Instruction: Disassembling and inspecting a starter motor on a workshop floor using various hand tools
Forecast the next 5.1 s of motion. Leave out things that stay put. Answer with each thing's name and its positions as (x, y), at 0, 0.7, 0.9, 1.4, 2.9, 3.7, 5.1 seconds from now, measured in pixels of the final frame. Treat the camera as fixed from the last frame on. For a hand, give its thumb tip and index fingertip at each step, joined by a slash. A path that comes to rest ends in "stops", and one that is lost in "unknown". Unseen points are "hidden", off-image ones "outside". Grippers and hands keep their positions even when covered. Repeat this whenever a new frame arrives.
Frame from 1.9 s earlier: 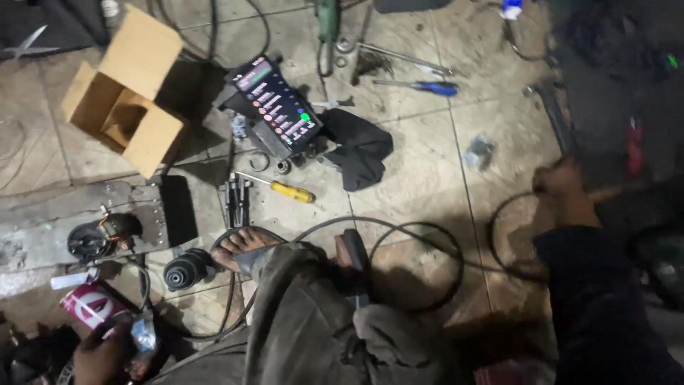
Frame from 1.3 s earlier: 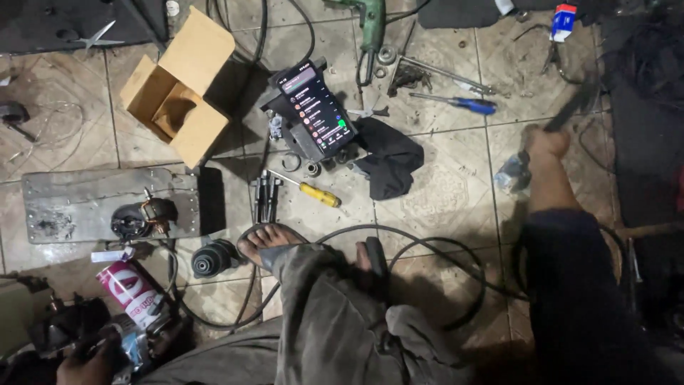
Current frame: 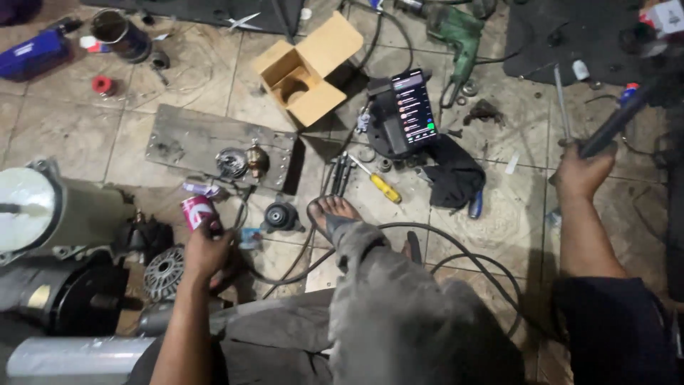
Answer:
black-handled claw hammer: (618, 120) (314, 181) (326, 177) (382, 159) (419, 151) (402, 206) (351, 200)
steel T-handle socket wrench: (564, 112) (221, 234) (189, 261) (218, 273) stops
clear plastic packet with blue label: (250, 237) (250, 237) (250, 237) hidden hidden hidden (277, 246)
power cord with grey plug: hidden hidden hidden (236, 222) (212, 230) (221, 240) (208, 239)
left hand: (232, 232)/(217, 216) (271, 205)/(261, 191) (193, 224)/(187, 207) (262, 213)/(264, 225) (242, 220)/(254, 223) (252, 250)/(254, 224) (270, 216)/(277, 227)
right hand: (576, 143)/(594, 137) (307, 228)/(324, 209) (330, 218)/(335, 202) (381, 206)/(390, 196) (352, 209)/(363, 207) (413, 222)/(422, 222) (290, 230)/(291, 227)

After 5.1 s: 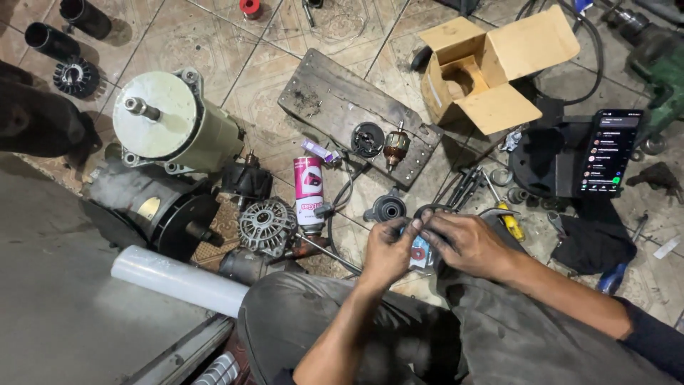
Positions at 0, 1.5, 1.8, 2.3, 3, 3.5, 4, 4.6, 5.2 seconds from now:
black cup-shaped starter motor housing: (388, 210) (388, 210) (388, 210) (364, 219) (385, 217) (394, 221) (368, 221) (367, 216) (360, 209)
clear plastic packet with blue label: (420, 252) hidden hidden hidden hidden (346, 232) stops
small red-sealed bearing: (419, 255) hidden (449, 213) (420, 148) (415, 144) stops
left hand: (425, 219)/(429, 233) (420, 230)/(414, 225) (391, 237)/(359, 201) (375, 224)/(357, 210) (356, 206)/(379, 202) (383, 205)/(389, 210) (334, 208)/(377, 200) (334, 204)/(378, 199) (328, 201)/(368, 197)
right hand: (423, 235)/(423, 231) (417, 242)/(408, 237) (443, 227)/(432, 208) (415, 152)/(415, 136) (414, 240)/(394, 232) (421, 248)/(415, 232) (477, 218)/(481, 207) (480, 219)/(469, 219) (474, 218)/(469, 212)

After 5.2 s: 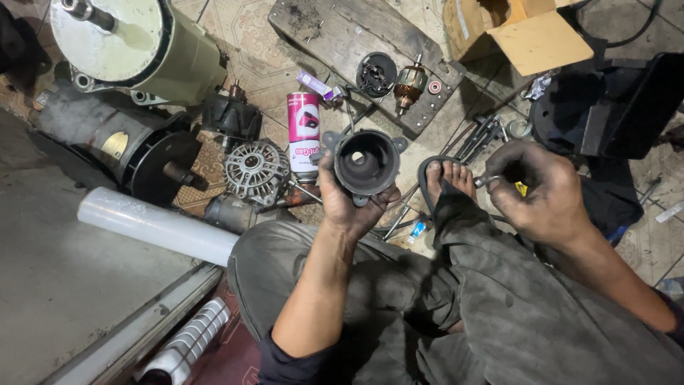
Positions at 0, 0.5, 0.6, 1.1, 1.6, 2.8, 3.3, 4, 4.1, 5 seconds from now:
black cup-shaped starter motor housing: (366, 163) (361, 161) (360, 161) (386, 159) (394, 176) stops
small grey steel bearing: (480, 182) (483, 182) (484, 180) (475, 170) (466, 167) (470, 170) (460, 174) (457, 174) (454, 175) (457, 181)
left hand: (329, 152)/(374, 148) (326, 152)/(373, 145) (325, 152)/(373, 145) (359, 145)/(386, 157) (384, 158)/(384, 179) (396, 170)/(380, 155) (450, 211)/(457, 177) (452, 215)/(453, 174) (452, 216)/(455, 176) (458, 212)/(462, 176)
right hand: (497, 182)/(493, 174) (493, 184)/(483, 173) (489, 179)/(494, 168) (484, 170)/(490, 164) (470, 171)/(469, 153) (472, 179)/(473, 156) (455, 190)/(455, 151) (457, 182)/(456, 144) (444, 197)/(441, 155) (447, 196)/(444, 155)

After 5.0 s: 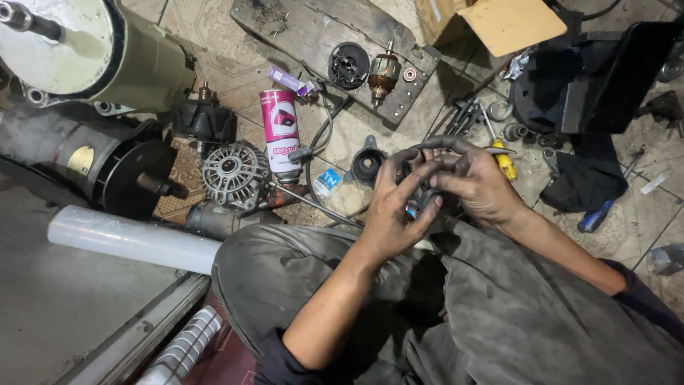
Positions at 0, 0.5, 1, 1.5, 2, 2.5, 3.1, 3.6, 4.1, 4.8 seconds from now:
small red-sealed bearing: (409, 74) (409, 74) (409, 74) (408, 75) (419, 159) (416, 157) (443, 133) (435, 147) (435, 120) (427, 131)
small grey steel bearing: (436, 166) (435, 157) (365, 92) (311, 42) stops
left hand: (440, 198)/(441, 160) (431, 188)/(425, 151) (362, 94)/(347, 79) (306, 47)/(288, 27) (415, 191)/(416, 150) (421, 192)/(417, 151) (361, 141)/(341, 124) (380, 116)/(367, 110) (373, 106)/(369, 104) (361, 101)/(364, 102)
right hand: (429, 182)/(424, 140) (445, 166)/(447, 135) (439, 152)/(444, 125) (405, 86)/(414, 59) (420, 163)/(412, 128) (417, 162)/(410, 127) (442, 135)/(441, 123) (432, 146)/(434, 136) (432, 121)/(436, 110) (425, 134)/(428, 124)

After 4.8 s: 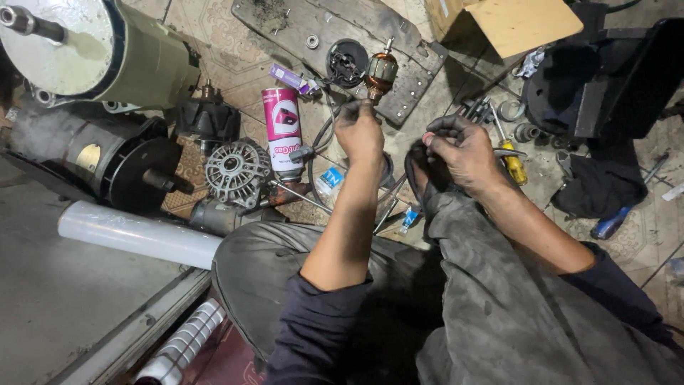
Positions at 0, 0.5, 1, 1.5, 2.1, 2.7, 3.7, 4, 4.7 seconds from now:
black cup-shaped starter motor housing: (386, 168) (386, 168) (386, 168) (386, 168) (386, 168) (355, 173) (360, 170) (360, 167) (358, 166)
small red-sealed bearing: (429, 138) (435, 139) (427, 150) (407, 156) (362, 166) hidden (367, 165) hidden hidden
left hand: (365, 103)/(368, 104) (360, 98)/(365, 108) (371, 166)/(368, 169) (355, 180)/(344, 171) (351, 172)/(350, 169) (363, 178)/(353, 167) (365, 196)/(371, 177) (378, 182)/(377, 178) (373, 176)/(361, 178)
right hand: (428, 139)/(431, 128) (434, 138)/(436, 130) (428, 147)/(432, 136) (408, 160)/(412, 146) (380, 171)/(375, 162) (381, 166)/(378, 164) (378, 170)/(376, 162) (376, 167)/(378, 162) (374, 155)/(377, 156)

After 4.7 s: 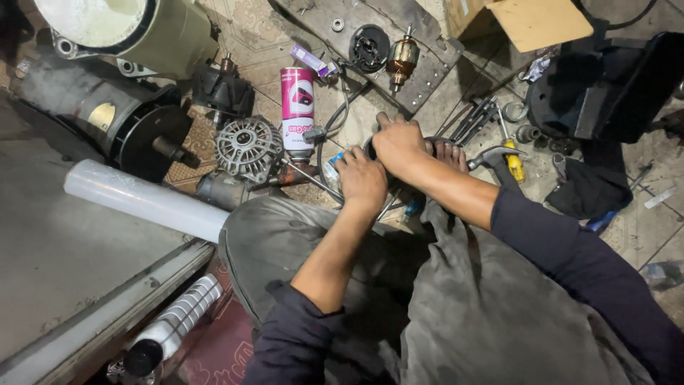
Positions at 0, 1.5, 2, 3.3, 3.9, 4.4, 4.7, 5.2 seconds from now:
left hand: (380, 164)/(367, 166) (384, 164)/(361, 165) (381, 171)/(382, 163) (386, 175)/(376, 163) (388, 176)/(376, 169) (389, 176)/(373, 169) (391, 175)/(374, 167) (383, 174)/(376, 171)
right hand: (381, 145)/(384, 146) (402, 187)/(401, 172) (425, 161)/(433, 144) (400, 177)/(392, 165) (405, 182)/(408, 174) (393, 187)/(415, 148) (405, 185)/(427, 152) (409, 176)/(427, 149)

